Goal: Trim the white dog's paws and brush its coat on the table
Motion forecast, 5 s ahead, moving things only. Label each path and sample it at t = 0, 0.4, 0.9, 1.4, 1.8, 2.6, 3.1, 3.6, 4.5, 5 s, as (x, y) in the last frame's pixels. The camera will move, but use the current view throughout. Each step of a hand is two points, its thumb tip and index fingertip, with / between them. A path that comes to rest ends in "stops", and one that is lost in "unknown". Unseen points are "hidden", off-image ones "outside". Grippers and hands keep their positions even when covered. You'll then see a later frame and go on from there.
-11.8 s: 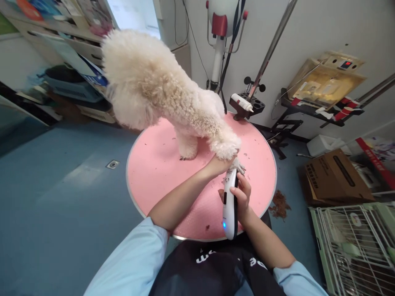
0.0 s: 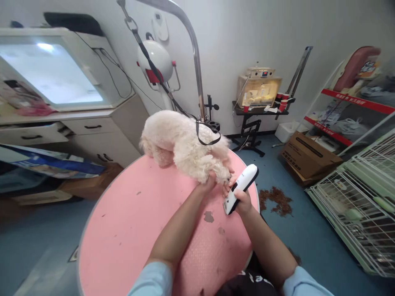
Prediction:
white and black electric clipper: (241, 188) (233, 193) (258, 193) (253, 189) (251, 188) (240, 214) (233, 220) (255, 196) (256, 196) (268, 211)
fluffy white dog: hidden (190, 147) (191, 146) (188, 140) (187, 140) (189, 140) (188, 144) (189, 145) (197, 152) (194, 155)
right hand: (234, 190)/(230, 185) (221, 199)/(227, 198) (250, 192)/(246, 189) (238, 189)/(244, 182) (238, 187)/(243, 181) (222, 212)/(232, 200) (222, 215)/(226, 205) (243, 201)/(245, 187) (254, 190)/(247, 188) (259, 215)/(257, 200)

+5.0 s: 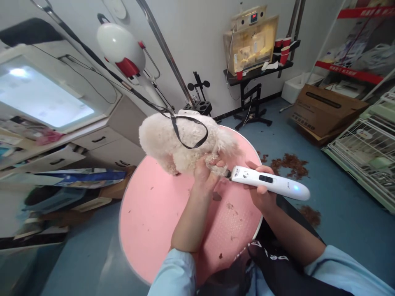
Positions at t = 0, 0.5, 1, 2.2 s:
white and black electric clipper: (269, 183) (268, 197) (274, 192) (278, 203)
fluffy white dog: (183, 143) (183, 142) (182, 142) (192, 141)
left hand: (212, 154)/(210, 151) (210, 151)/(210, 154) (212, 152)/(211, 155) (219, 155)/(220, 154)
right hand: (258, 189)/(257, 174) (246, 201)/(254, 182) (251, 193)/(259, 181) (261, 212)/(257, 195)

